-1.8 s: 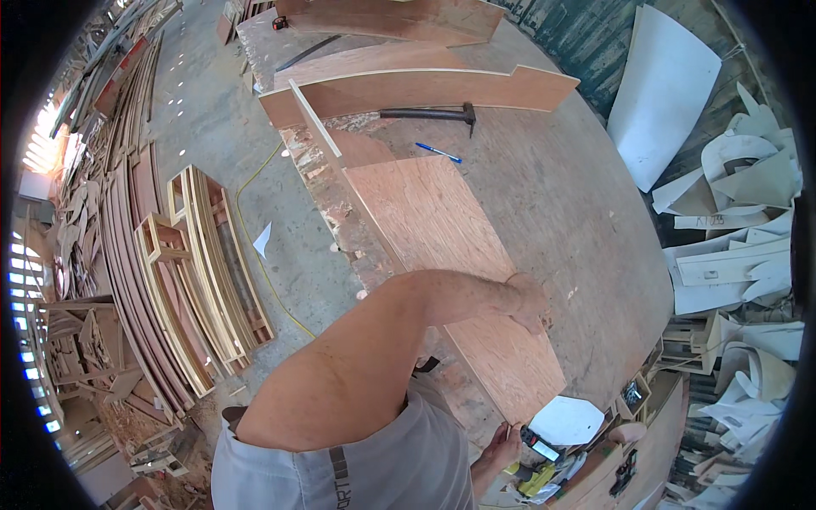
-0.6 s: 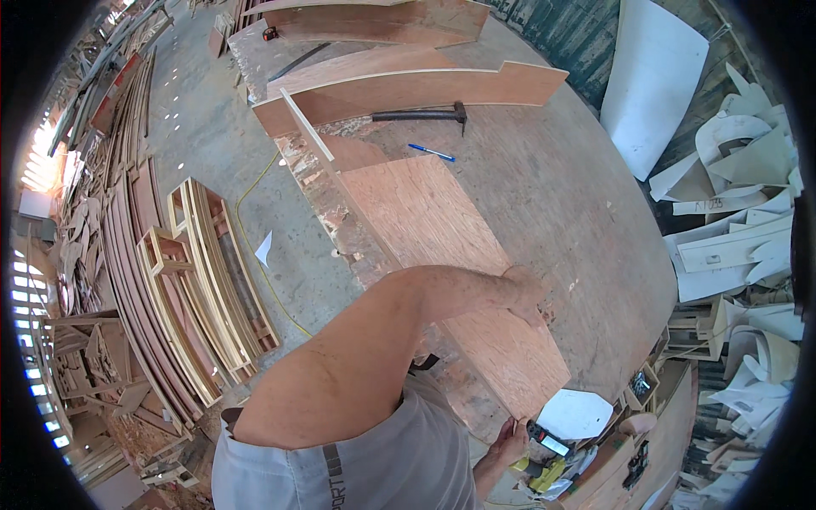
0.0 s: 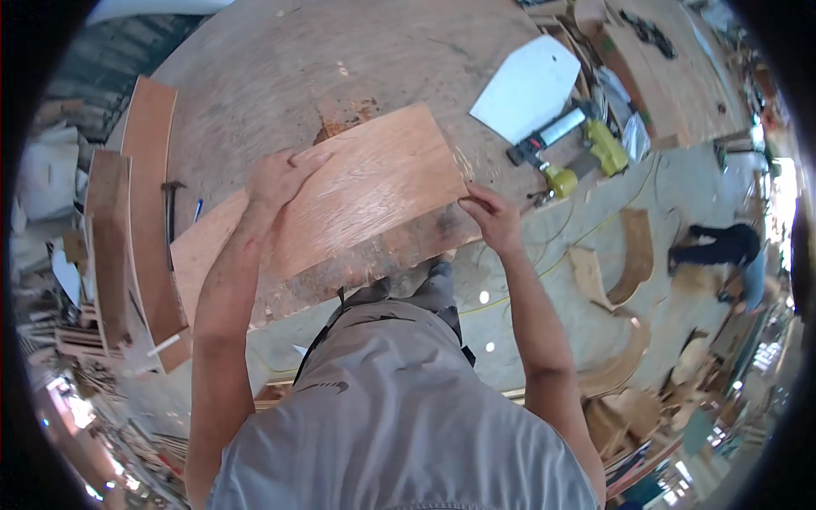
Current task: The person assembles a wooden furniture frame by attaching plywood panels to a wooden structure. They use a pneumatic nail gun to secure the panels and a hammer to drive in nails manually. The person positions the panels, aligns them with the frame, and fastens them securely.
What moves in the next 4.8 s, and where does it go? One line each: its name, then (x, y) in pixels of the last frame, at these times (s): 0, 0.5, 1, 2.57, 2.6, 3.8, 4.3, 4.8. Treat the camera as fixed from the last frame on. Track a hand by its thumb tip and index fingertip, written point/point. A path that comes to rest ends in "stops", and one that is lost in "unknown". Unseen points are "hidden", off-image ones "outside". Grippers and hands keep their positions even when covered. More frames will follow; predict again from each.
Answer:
wide plywood panel: (334, 198) (346, 196) stops
left hand: (326, 159)/(298, 168) (302, 161)/(275, 179) (286, 162)/(264, 179) (276, 158)/(262, 178) (275, 158)/(261, 178) (286, 157)/(264, 178) (290, 159)/(265, 180) (295, 162)/(269, 180)
right hand: (464, 204)/(466, 186) (453, 199)/(454, 187) (447, 201)/(450, 191) (444, 202)/(451, 192) (444, 202)/(450, 192) (446, 204)/(450, 191) (453, 203)/(452, 191) (458, 203)/(460, 189)

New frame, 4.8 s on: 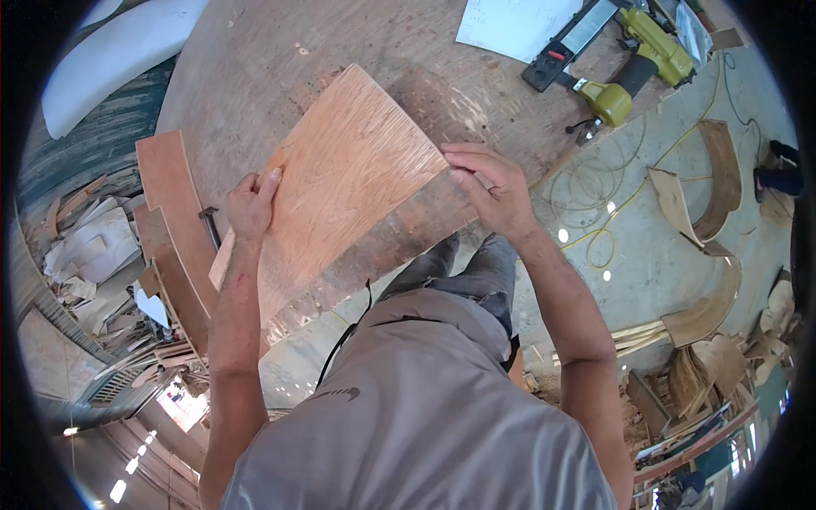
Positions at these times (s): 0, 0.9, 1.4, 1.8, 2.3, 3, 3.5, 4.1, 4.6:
wide plywood panel: (331, 189) (330, 200) (324, 204) (325, 207) (324, 206) (325, 200) (328, 194) (311, 210) (292, 235)
green pneumatic nail gun: (618, 64) (686, 202) (512, 251) (475, 225) (465, 229) (598, 184) (551, 125) (486, 200) (486, 200)
left hand: (277, 170)/(264, 193) (294, 165)/(278, 182) (291, 163)/(275, 181) (292, 164)/(274, 176) (291, 162)/(274, 178) (287, 164)/(272, 182) (285, 163)/(269, 183) (295, 160)/(280, 171) (210, 276)/(216, 270)
right hand: (461, 168)/(458, 150) (683, 240)/(680, 172) (529, 299)/(527, 223) (502, 277)/(501, 213) (494, 278)/(493, 216) (593, 179)/(596, 152) (562, 112)/(555, 105) (449, 139)/(450, 131) (484, 110)/(480, 101)

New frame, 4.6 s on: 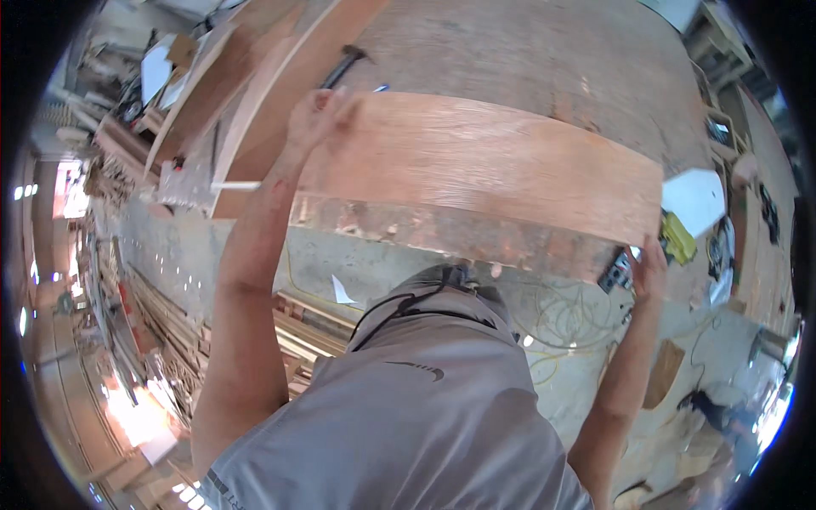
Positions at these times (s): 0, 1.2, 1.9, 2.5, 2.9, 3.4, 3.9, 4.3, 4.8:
wide plywood panel: (491, 166) (440, 158) (437, 165) (439, 172) (428, 165) (421, 164) (473, 169) (488, 178) (440, 160)
green pneumatic nail gun: (669, 242) (669, 242) (669, 242) (669, 242) (669, 242) (669, 242) (669, 242) (669, 242) (638, 309)
left hand: (341, 93)/(333, 96) (388, 131)/(398, 111) (382, 128)/(395, 113) (382, 127)/(385, 108) (384, 136)/(396, 116) (379, 133)/(387, 106) (372, 140)/(379, 117) (358, 146)/(362, 122) (377, 146)/(383, 123)
right hand: (652, 240)/(646, 232) (353, 188)/(365, 192) (361, 192)/(376, 195) (361, 193)/(362, 187) (363, 191)/(364, 186) (360, 192)/(361, 186) (601, 298)/(601, 306) (668, 292)/(682, 299) (653, 337)/(648, 336)

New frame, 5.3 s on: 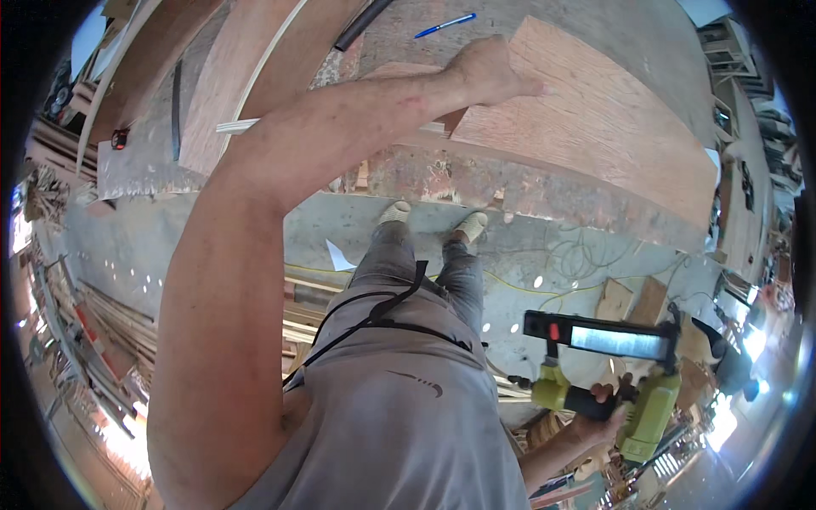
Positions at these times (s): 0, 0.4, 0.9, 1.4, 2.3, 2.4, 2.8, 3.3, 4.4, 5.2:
wide plywood panel: (606, 121) (614, 132) (613, 129) (610, 132) (599, 122) (558, 114) hidden hidden (601, 114) (622, 138)
green pneumatic nail gun: (618, 382) (330, 433) (367, 404) (479, 377) (588, 295) (585, 273) (571, 226) (564, 212) (537, 296) (535, 395)
left hand: (545, 97)/(509, 72) (542, 88)/(514, 65) (543, 89)/(510, 67) (546, 89)/(537, 62) (545, 93)/(513, 67) (545, 93)/(507, 71) (554, 85)/(539, 80) (549, 85)/(531, 80) (551, 95)/(523, 72) (520, 61)/(498, 57)
right hand: (622, 409)/(626, 375) (580, 420)/(611, 387) (596, 413)/(627, 373) (608, 397)/(640, 353) (622, 303)/(616, 269) (611, 267)/(599, 240) (562, 184)/(559, 191) (546, 167)/(558, 171) (592, 279)/(598, 258) (504, 383)/(505, 384)

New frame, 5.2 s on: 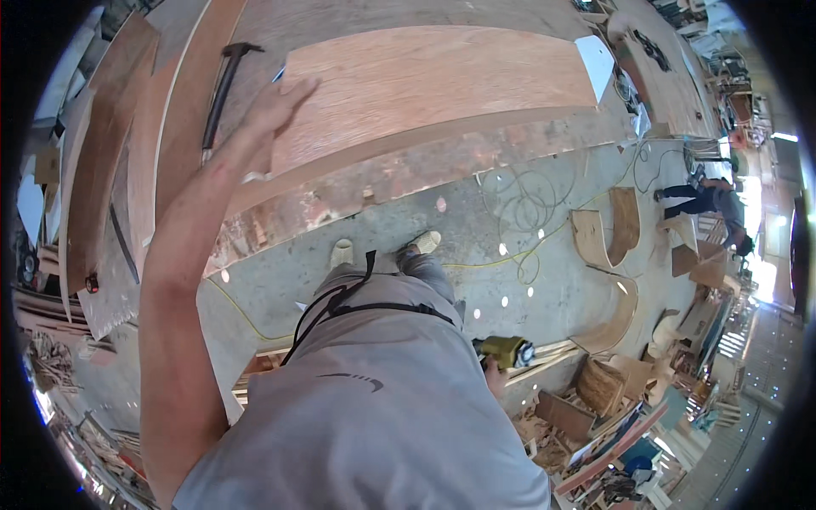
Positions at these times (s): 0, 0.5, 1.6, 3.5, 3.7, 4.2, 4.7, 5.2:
wide plywood panel: (446, 79) (454, 80) (436, 106) (435, 110) (434, 113) (435, 117) (440, 112) (441, 105)
green pneumatic nail gun: (506, 352) (556, 302) (561, 111) (558, 114) (554, 112) (554, 117) (551, 114) (612, 136)
left hand: (313, 81)/(308, 87) (451, 27)/(409, 1) (474, 42)/(438, 35) (473, 40)/(442, 31) stops
right hand: (492, 356)/(495, 356) (547, 308)/(547, 309) (561, 105)/(568, 114) (544, 121)/(551, 124) (545, 118)/(550, 120) (549, 113)/(552, 113) (540, 120)/(546, 125) (613, 134)/(614, 122)

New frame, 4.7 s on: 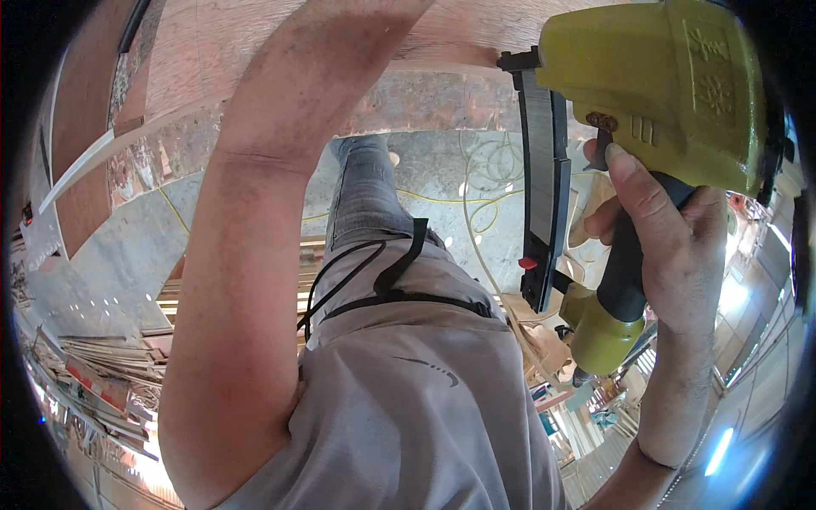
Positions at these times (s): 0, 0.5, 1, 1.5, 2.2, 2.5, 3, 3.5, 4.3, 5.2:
wide plywood panel: (440, 36) (445, 27) (487, 14) (530, 42) (545, 47) (541, 50) (543, 54) stops
green pneumatic nail gun: (637, 153) (685, 227) (637, 297) (691, 259) (711, 187) (707, 181) (705, 180) (704, 183) (717, 200) (694, 185)
left hand: outside outside outside (617, 3)/outside (622, 6)/outside stops
right hand: (620, 158)/(614, 154) (692, 236)/(695, 204) (640, 295)/(641, 287) (692, 269)/(690, 254) (717, 185)/(707, 186) (712, 180)/(703, 180) (710, 179)/(700, 181) (709, 182)/(699, 183) (722, 199)/(717, 191) (696, 187)/(690, 181)

